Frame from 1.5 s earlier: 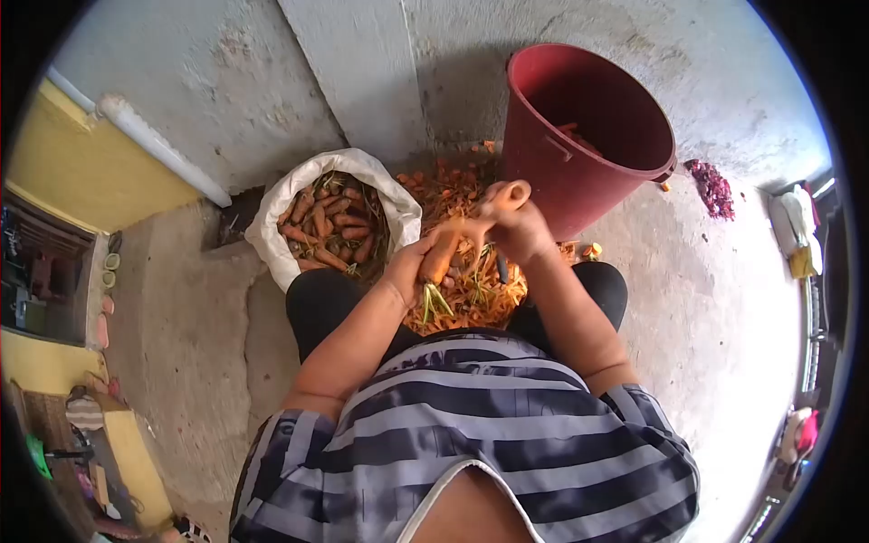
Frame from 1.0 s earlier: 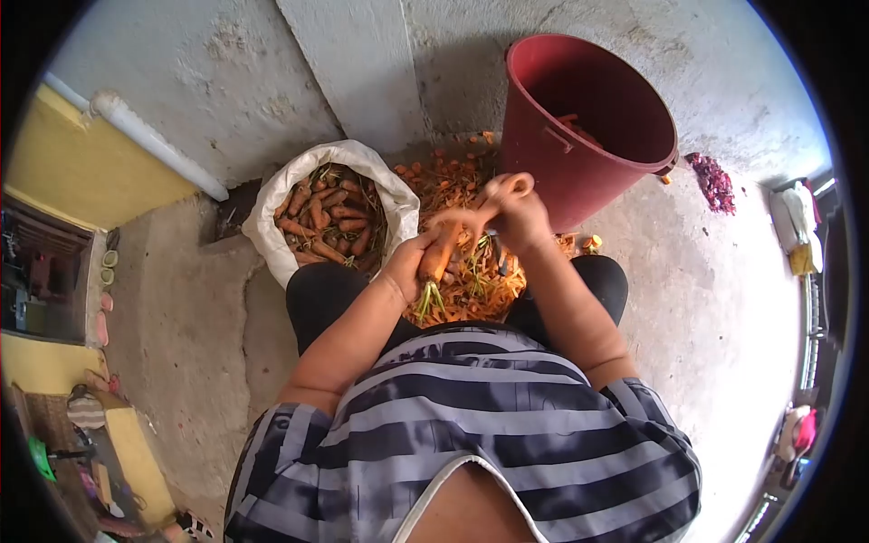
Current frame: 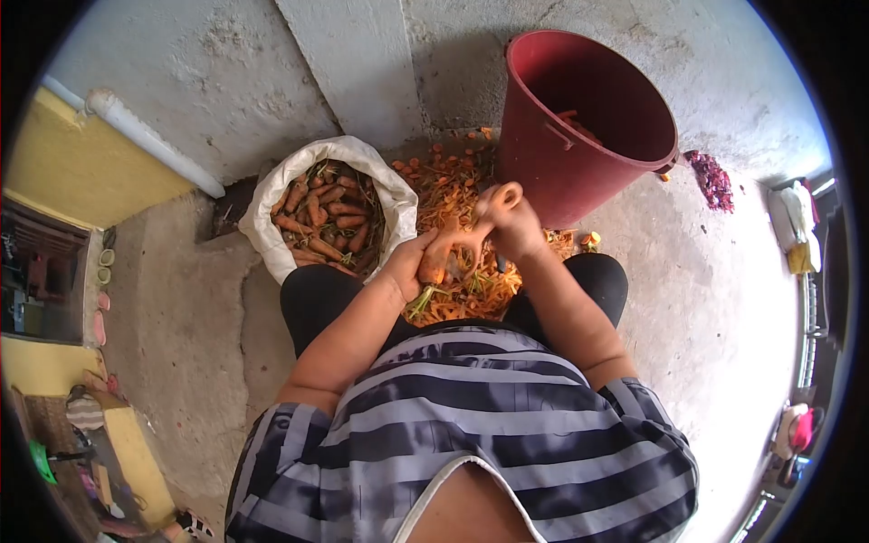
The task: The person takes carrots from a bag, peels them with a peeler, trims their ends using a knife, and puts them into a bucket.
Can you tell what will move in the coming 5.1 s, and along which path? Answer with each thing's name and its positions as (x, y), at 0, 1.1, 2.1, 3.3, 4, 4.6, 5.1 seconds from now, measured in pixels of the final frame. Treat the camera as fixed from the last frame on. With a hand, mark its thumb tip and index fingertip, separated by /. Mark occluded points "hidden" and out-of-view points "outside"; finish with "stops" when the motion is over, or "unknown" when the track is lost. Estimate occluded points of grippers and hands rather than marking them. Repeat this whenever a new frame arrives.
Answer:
peach plastic Y-peeler: (482, 227) (524, 223) (482, 238) (503, 211) (490, 211) (483, 224) (493, 210)
tapered carrot with green stalks: (434, 261) (448, 216) (450, 259) (434, 250) (438, 252) (440, 263) (444, 257)
left hand: (435, 228)/(451, 235) (446, 231)/(440, 206) (452, 231)/(465, 241) (433, 225)/(441, 232) (439, 230)/(458, 238) (442, 240)/(460, 249) (446, 236)/(465, 247)
right hand: (481, 208)/(485, 201) (532, 202)/(532, 211) (484, 204)/(487, 207) (515, 183)/(515, 194) (500, 183)/(502, 189) (493, 190)/(493, 195) (502, 181)/(509, 190)

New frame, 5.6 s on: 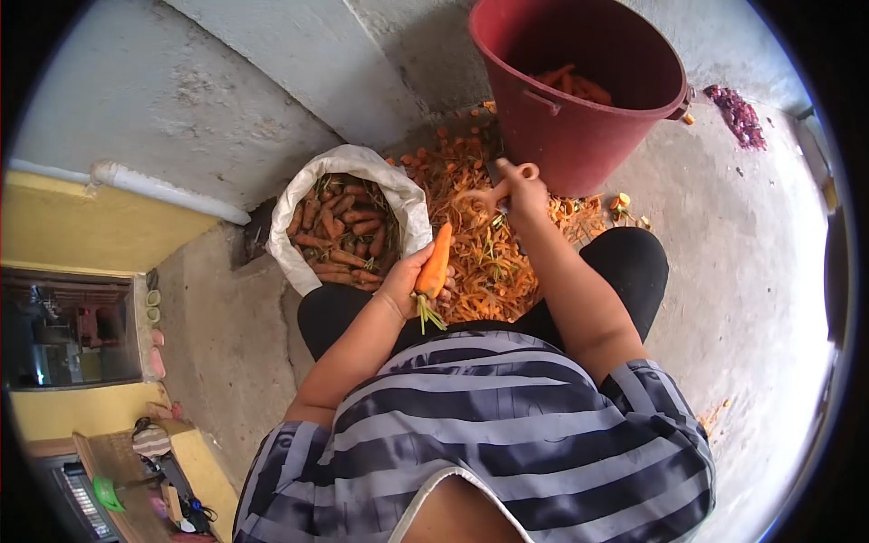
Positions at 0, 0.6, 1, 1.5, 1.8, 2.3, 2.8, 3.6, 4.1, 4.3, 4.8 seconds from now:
peach plastic Y-peeler: (498, 191) (471, 216) (516, 185) (506, 186) (472, 219) (504, 221) (480, 214) (480, 214) hidden hidden hidden
large black-handled knife: hidden hidden (507, 207) (507, 207) (507, 207) (507, 207) (509, 209) (480, 167) (476, 152) (472, 153) (474, 162)
tapered carrot with green stalks: (434, 265) (433, 264) (439, 265) (441, 265) (438, 269) (423, 245) (436, 226) (434, 164) (434, 158) (436, 154) (439, 162)
left hand: (432, 244)/(455, 246) (428, 241)/(449, 247) (436, 242)/(461, 245) (438, 245)/(457, 253) (436, 245)/(453, 254) (422, 230)/(437, 235) (437, 219)/(443, 220) (441, 169)/(449, 153) (439, 165)/(438, 146) (440, 163)/(440, 143) (442, 169)/(441, 151)
right hand: (503, 163)/(510, 173) (468, 180)/(478, 185) (523, 154)/(531, 168) (506, 162)/(514, 170) (472, 183)/(478, 191) (503, 198)/(508, 216) (508, 224)/(522, 219) (479, 171)/(469, 160) (447, 156)/(466, 152) (445, 157)/(466, 154) (451, 157)/(473, 178)

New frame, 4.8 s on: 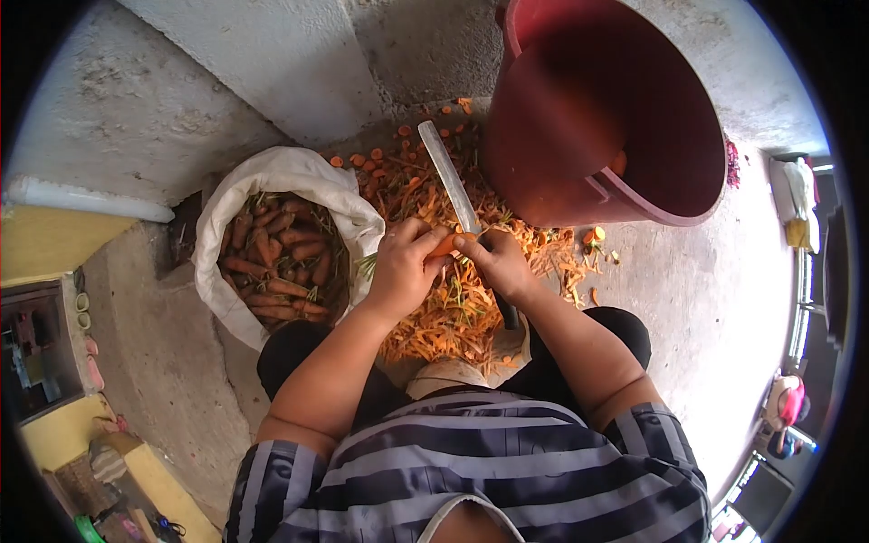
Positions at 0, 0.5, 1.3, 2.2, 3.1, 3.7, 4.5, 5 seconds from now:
large black-handled knife: (466, 217) (447, 227) (424, 248) (453, 207) (463, 220) (475, 202) (492, 210) (485, 243)
tapered carrot with green stalks: (437, 247) (413, 261) (419, 272) (443, 256) (448, 257) (440, 251) (659, 95) hidden
left hand: (441, 257)/(443, 231) (420, 224)/(435, 231) (406, 230)/(419, 238) (463, 271)/(446, 252) (462, 278)/(434, 257) (457, 278)/(451, 249) (477, 113)/(480, 74) (291, 263)/(285, 261)
right hand: (456, 243)/(473, 259) (446, 285)/(472, 241) (431, 295)/(456, 252) (455, 261)/(463, 243) (454, 282)/(479, 228) (461, 251)/(491, 220) (489, 239)/(506, 230) (472, 242)/(482, 222)

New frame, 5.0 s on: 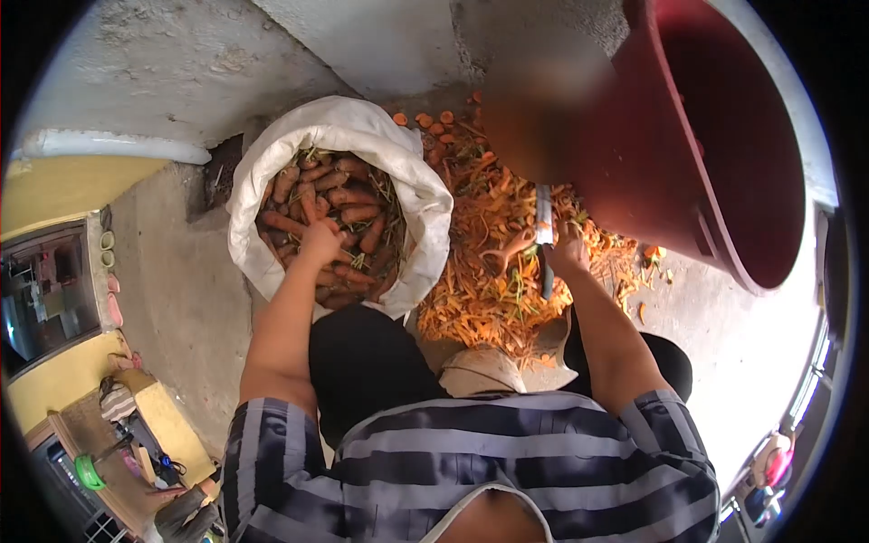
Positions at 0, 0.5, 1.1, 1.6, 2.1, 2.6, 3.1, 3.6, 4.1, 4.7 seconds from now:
peach plastic Y-peeler: (511, 250) (507, 244) (549, 230) (599, 271) (573, 264) (590, 215) (561, 240) (551, 253) (538, 277) (575, 268)
thick blunt carrot with green stalks: hidden (369, 228) (420, 220) (525, 289) (497, 272) (518, 302) (506, 307) (504, 309) (501, 318) (514, 336)
left hand: (342, 232)/(335, 228) (369, 217)/(363, 208) (419, 210)/(433, 168) (528, 250)/(551, 271) (491, 239)/(520, 253) (517, 267)/(543, 286) (509, 273)/(536, 292) (507, 276)/(534, 292) (510, 276)/(532, 283) (527, 300)/(549, 314)
right hand: (547, 242)/(560, 221) (519, 259)/(522, 230) (570, 240)/(568, 228) (647, 267)/(633, 226) (616, 225)/(589, 220) (612, 190)/(614, 193) (583, 206)/(584, 204) (569, 211)/(570, 210) (558, 241)/(557, 233) (606, 235)/(602, 232)

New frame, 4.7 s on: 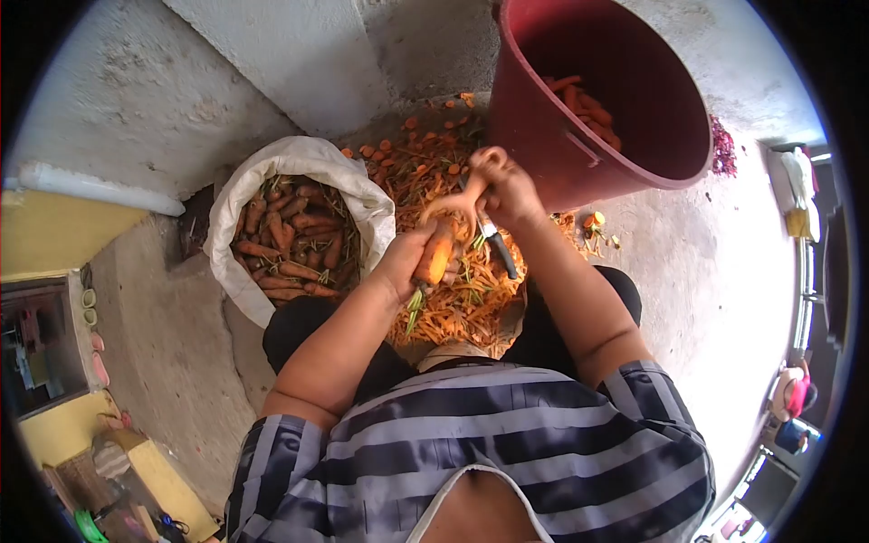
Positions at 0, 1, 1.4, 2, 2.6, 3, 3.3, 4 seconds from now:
peach plastic Y-peeler: (471, 194) (600, 284) (536, 317) (514, 400) (495, 392) (511, 383) (554, 282) (501, 386)
thick blunt carrot with green stalks: (436, 254) (500, 378) (460, 384) (459, 376) (460, 376) (463, 384) (464, 369) (468, 383)
left hand: (437, 220)/(460, 231) (510, 347)/(526, 362) (465, 357)/(487, 370) (460, 347)/(486, 355) (462, 338)/(484, 340) (474, 356)/(484, 363) (467, 336)/(485, 347) (476, 348)/(494, 348)
right hand: (479, 158)/(479, 159) (618, 245)/(616, 245) (560, 273)/(558, 269) (539, 354)/(535, 341) (516, 354)/(514, 342) (531, 341)/(528, 329) (576, 248)/(573, 244) (514, 353)/(511, 344)

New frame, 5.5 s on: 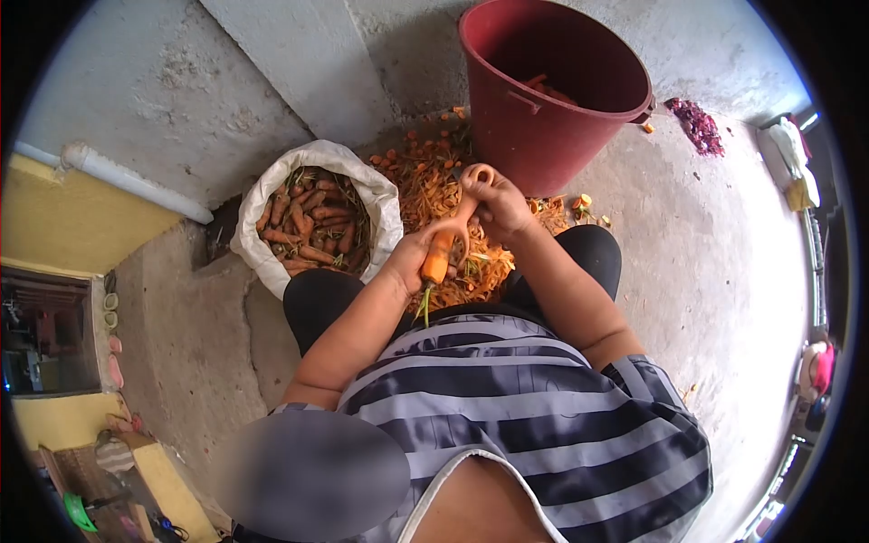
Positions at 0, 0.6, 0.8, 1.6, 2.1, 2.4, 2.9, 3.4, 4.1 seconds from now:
peach plastic Y-peeler: (462, 213) (476, 191) (493, 194) (450, 220) stops
large black-handled knife: (485, 211) (485, 211) (485, 211) (472, 192) (445, 163) (443, 183) (434, 196) (444, 190) (440, 190)
thick blunt carrot with green stalks: (437, 255) (429, 249) (422, 231) (417, 195) (424, 192) (428, 212) (424, 224) (431, 220) (427, 227)
left hand: (436, 218)/(451, 230) (426, 215)/(446, 229) (420, 200)/(439, 212) (423, 192)/(427, 192) (435, 201)/(434, 183) (438, 224)/(437, 199) (436, 235)/(437, 212) (440, 229)/(439, 215) (440, 230)/(442, 224)
right hand: (469, 181)/(470, 180) (485, 159)/(486, 162) (496, 172)/(500, 176) (476, 205)/(484, 201) (452, 179)/(457, 184) (438, 216)/(458, 199) (432, 222)/(452, 220) (448, 202)/(456, 221) (438, 216)/(464, 211)

